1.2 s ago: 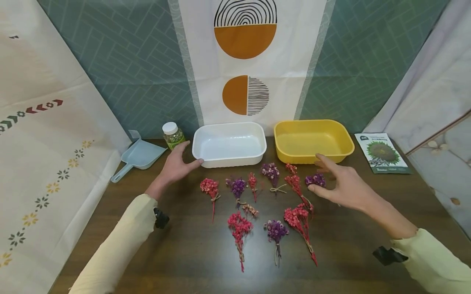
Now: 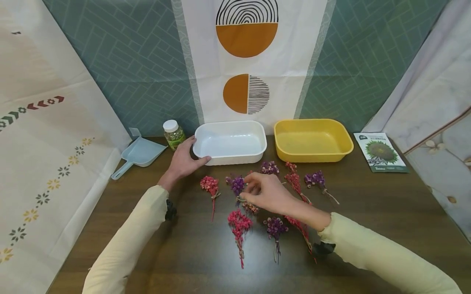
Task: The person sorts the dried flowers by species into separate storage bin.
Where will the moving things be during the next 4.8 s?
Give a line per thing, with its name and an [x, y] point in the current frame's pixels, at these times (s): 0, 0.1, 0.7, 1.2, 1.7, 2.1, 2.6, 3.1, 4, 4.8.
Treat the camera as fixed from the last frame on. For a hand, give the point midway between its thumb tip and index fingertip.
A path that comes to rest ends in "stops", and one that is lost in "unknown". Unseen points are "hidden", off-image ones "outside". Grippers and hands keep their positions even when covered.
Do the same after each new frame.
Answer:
red dried flower bunch: [211, 189] [211, 189] [211, 189] [211, 189] [211, 189] [210, 188] [210, 188] [207, 190] [220, 169] [220, 146]
right hand: [240, 191] [232, 193] [214, 195] [210, 192] [209, 194] [208, 195] [210, 193] [209, 195] [221, 175] [223, 151]

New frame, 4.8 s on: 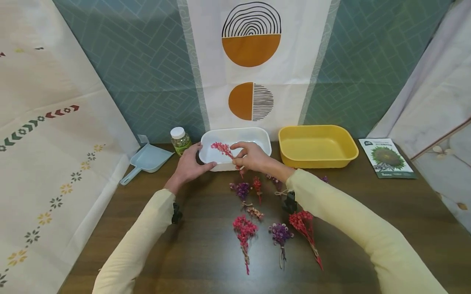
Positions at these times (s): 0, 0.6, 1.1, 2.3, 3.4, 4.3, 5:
red dried flower bunch: [225, 151] [223, 142] [223, 143] [223, 159] stops
right hand: [229, 156] [228, 145] [227, 144] [234, 148] [256, 188] stops

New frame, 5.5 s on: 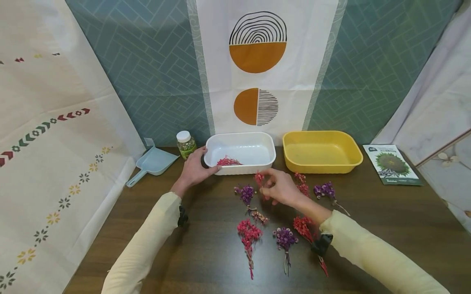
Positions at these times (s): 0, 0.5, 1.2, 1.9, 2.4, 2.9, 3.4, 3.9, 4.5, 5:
small red dried flower sprig: [261, 180] [255, 169] [245, 146] [238, 151] [238, 159] stops
right hand: [257, 182] [251, 171] [242, 148] [237, 153] [241, 151] [246, 148] [255, 155] [279, 161] [304, 181] [308, 192]

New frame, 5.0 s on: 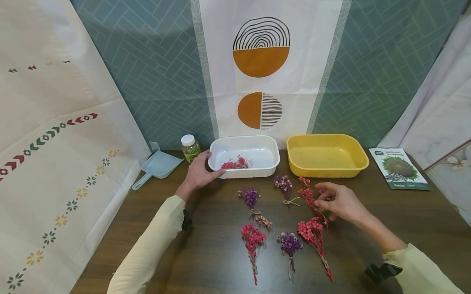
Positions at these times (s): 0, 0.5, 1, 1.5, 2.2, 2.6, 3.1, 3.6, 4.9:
long red dried flower sprig: [309, 198] [309, 198] [310, 195] [307, 195] [309, 195] [310, 192] [309, 187] [304, 178] [268, 152]
right hand: [313, 195] [313, 197] [310, 198] [309, 199] [311, 199] [312, 196] [311, 190] [306, 183] [272, 158]

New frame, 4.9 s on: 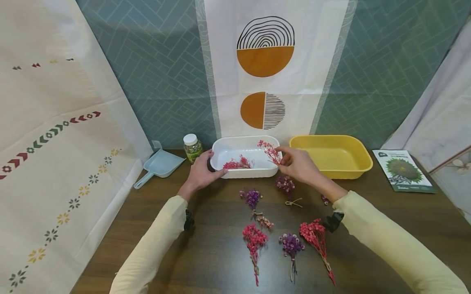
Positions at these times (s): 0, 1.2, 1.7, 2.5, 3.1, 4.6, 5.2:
long red dried flower sprig: [272, 153] [252, 148] [250, 157] stops
right hand: [275, 159] [256, 152] [255, 155] [265, 165] [262, 228] [253, 242] [255, 246]

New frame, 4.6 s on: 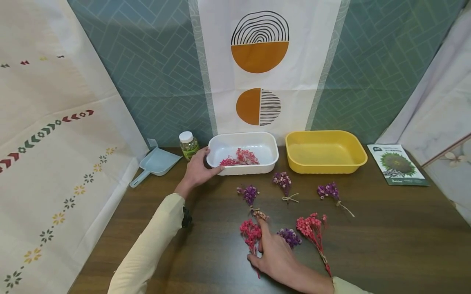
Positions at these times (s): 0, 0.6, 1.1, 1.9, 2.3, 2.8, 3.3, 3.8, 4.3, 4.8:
crimson dried flower bunch with pale tip: [251, 237] [253, 238] [255, 238] [254, 207] [257, 181] [253, 161] [251, 153] [247, 148] [244, 152] [245, 156]
right hand: [250, 238] [252, 242] [254, 241] [256, 212] [258, 187] [257, 165] [256, 152] [252, 146] [247, 150] [246, 151]

